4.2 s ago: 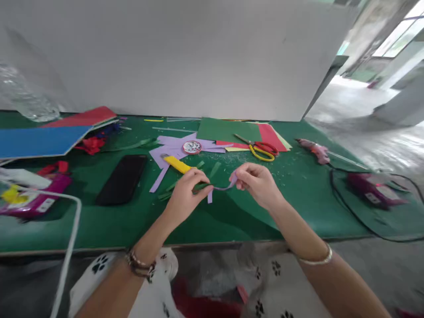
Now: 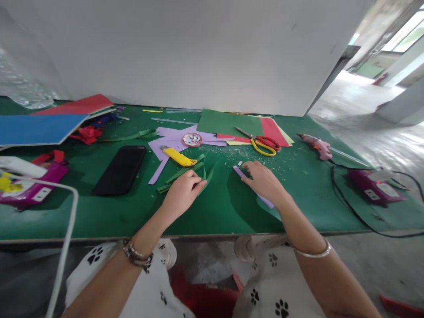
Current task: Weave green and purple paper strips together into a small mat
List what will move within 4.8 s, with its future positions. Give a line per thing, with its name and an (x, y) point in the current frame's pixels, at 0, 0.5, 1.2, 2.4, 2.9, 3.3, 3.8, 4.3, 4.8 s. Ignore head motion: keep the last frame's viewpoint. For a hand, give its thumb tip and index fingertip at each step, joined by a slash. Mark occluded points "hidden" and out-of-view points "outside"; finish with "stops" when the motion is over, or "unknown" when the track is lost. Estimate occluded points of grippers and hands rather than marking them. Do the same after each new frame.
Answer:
pair of purple paper strips: (254, 187) (248, 181) (247, 178) (245, 190) (242, 187) (243, 178) (249, 170) (246, 167) (252, 172)
green paper strip: (209, 175) (206, 173) (212, 169) (217, 176) (219, 178) (220, 184) (223, 186) (225, 182) (225, 179)
green paper strip: (205, 172) (204, 175) (203, 165) (215, 181) (238, 185) (217, 195) (220, 197) (223, 194) (228, 206)
left hand: (205, 181)/(198, 195) (200, 178)/(201, 180) (204, 179)/(201, 182) (209, 192)/(212, 194) (216, 196)/(214, 206) (220, 199)/(209, 209) (217, 195)/(202, 204) (216, 196)/(217, 200) (213, 187)/(213, 193)
right hand: (244, 178)/(241, 170) (245, 176)/(240, 166) (247, 177)/(242, 167) (240, 176)/(242, 177) (238, 172)/(238, 165) (240, 168)/(236, 160) (243, 165)/(241, 157) (240, 164)/(244, 170) (241, 163)/(244, 173)

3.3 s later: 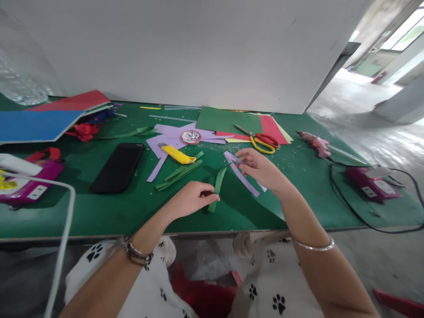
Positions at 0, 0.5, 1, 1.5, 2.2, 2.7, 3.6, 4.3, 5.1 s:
pair of purple paper strips: (242, 176) (248, 167) (245, 164) (251, 169) (243, 169) (236, 174) (227, 178) (230, 190) (226, 190)
green paper strip: (219, 182) (222, 183) (224, 179) (224, 177) (220, 173) (210, 176) (209, 174) (207, 183) (206, 188)
green paper strip: (216, 193) (219, 195) (222, 192) (227, 203) (227, 203) (227, 203) hidden (227, 173) (220, 169)
left hand: (219, 196)/(208, 206) (216, 192)/(201, 202) (215, 193)/(216, 197) (212, 185)/(212, 191) (212, 182)/(214, 188) (210, 177)/(213, 178) (205, 176)/(208, 151) (206, 187)/(204, 165) (205, 192)/(213, 169)
right hand: (239, 166)/(235, 158) (242, 162)/(240, 154) (239, 162)/(243, 168) (241, 160)/(243, 171) (235, 164)/(232, 176) (232, 172)/(227, 188) (219, 175)/(218, 187) (219, 186)/(225, 199) (216, 182)/(220, 192)

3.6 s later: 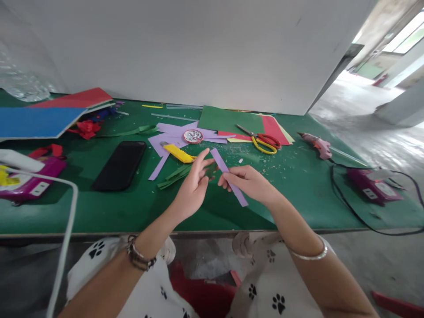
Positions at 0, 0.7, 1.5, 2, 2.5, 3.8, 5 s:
pair of purple paper strips: (229, 178) (232, 189) (228, 189) (223, 181) (227, 182) (229, 190) (236, 188)
green paper strip: (211, 173) (209, 182) (208, 188) (208, 191) (208, 194) (209, 199) (210, 185)
left hand: (207, 175)/(210, 150) (207, 186)/(206, 164) (207, 191)/(215, 168) (210, 197)/(210, 164) (211, 217)/(213, 172) (216, 217)/(213, 177) (220, 207)/(215, 181)
right hand: (221, 175)/(220, 187) (221, 186)/(226, 199) (218, 181)/(222, 191) (221, 176)/(222, 185) (222, 177)/(227, 188) (219, 176)/(216, 181) (217, 170)/(216, 175)

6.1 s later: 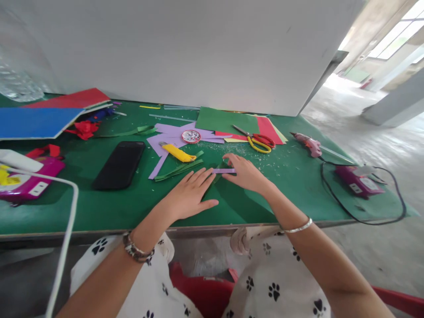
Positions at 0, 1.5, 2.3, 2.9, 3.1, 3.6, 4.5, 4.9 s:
pair of purple paper strips: (233, 171) (237, 166) (233, 177) (230, 185) (230, 188) (229, 190) stops
left hand: (218, 202)/(215, 176) (198, 182)/(211, 172) (212, 193)/(214, 181) (207, 188)/(209, 188) (204, 189)/(209, 185) (205, 188)/(208, 181) (208, 187)/(213, 184) (210, 187)/(211, 183)
right hand: (224, 175)/(222, 161) (232, 166)/(228, 162) (230, 177)/(224, 177) (228, 183)/(220, 187) (228, 188)/(218, 190) (226, 189)/(219, 193) (222, 190)/(218, 193) (221, 191)/(216, 189)

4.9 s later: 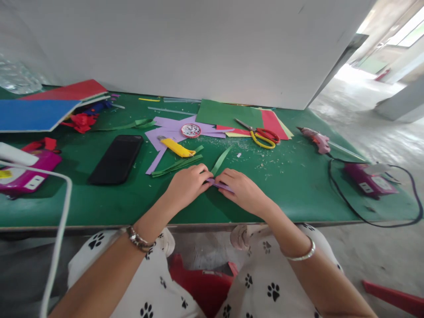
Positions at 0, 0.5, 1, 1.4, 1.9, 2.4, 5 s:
left hand: (208, 183)/(210, 179) (206, 182)/(208, 179) (205, 183)/(207, 180) (205, 184)/(210, 178) (203, 184)/(209, 179) (203, 183)/(204, 184) (205, 177)/(208, 171)
right hand: (220, 188)/(215, 186) (221, 188)/(217, 189) (220, 186)/(215, 185) (217, 187)/(211, 185) (218, 186)/(212, 187) (219, 188)/(213, 190) (183, 169)/(160, 180)

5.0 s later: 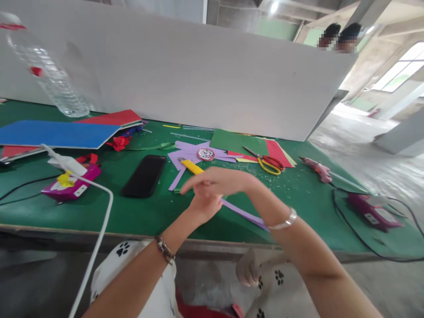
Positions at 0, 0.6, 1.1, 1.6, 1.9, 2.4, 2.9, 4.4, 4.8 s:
pair of purple paper strips: (245, 215) (233, 207) (240, 212) (246, 215) (247, 216) (248, 215) (247, 214) (221, 206) (217, 208)
green paper strip: hidden (237, 180) (233, 185) (228, 191) (231, 189) (232, 187) (234, 190) (215, 187) (210, 183)
single purple paper strip: (178, 178) (177, 180) (177, 165) (194, 144) (226, 147) (258, 156) (273, 160) (267, 170) (265, 168)
single purple paper strip: hidden hidden (177, 172) (192, 148) (232, 143) (243, 163) (260, 172) hidden hidden
left hand: (220, 197)/(222, 191) (219, 202)/(219, 196) (219, 202)/(223, 193) (220, 202)/(224, 194) (220, 202)/(224, 193) (219, 201)/(224, 192) (225, 205)/(224, 199) (218, 178)/(218, 179) (212, 173)/(212, 178)
right hand: (205, 188)/(186, 196) (183, 176)/(178, 178) (179, 165)/(181, 170) (190, 145)/(193, 150) (226, 145)/(224, 148) (256, 156)/(256, 154) (269, 156)/(270, 150) (262, 166)/(260, 174) (257, 165)/(255, 172)

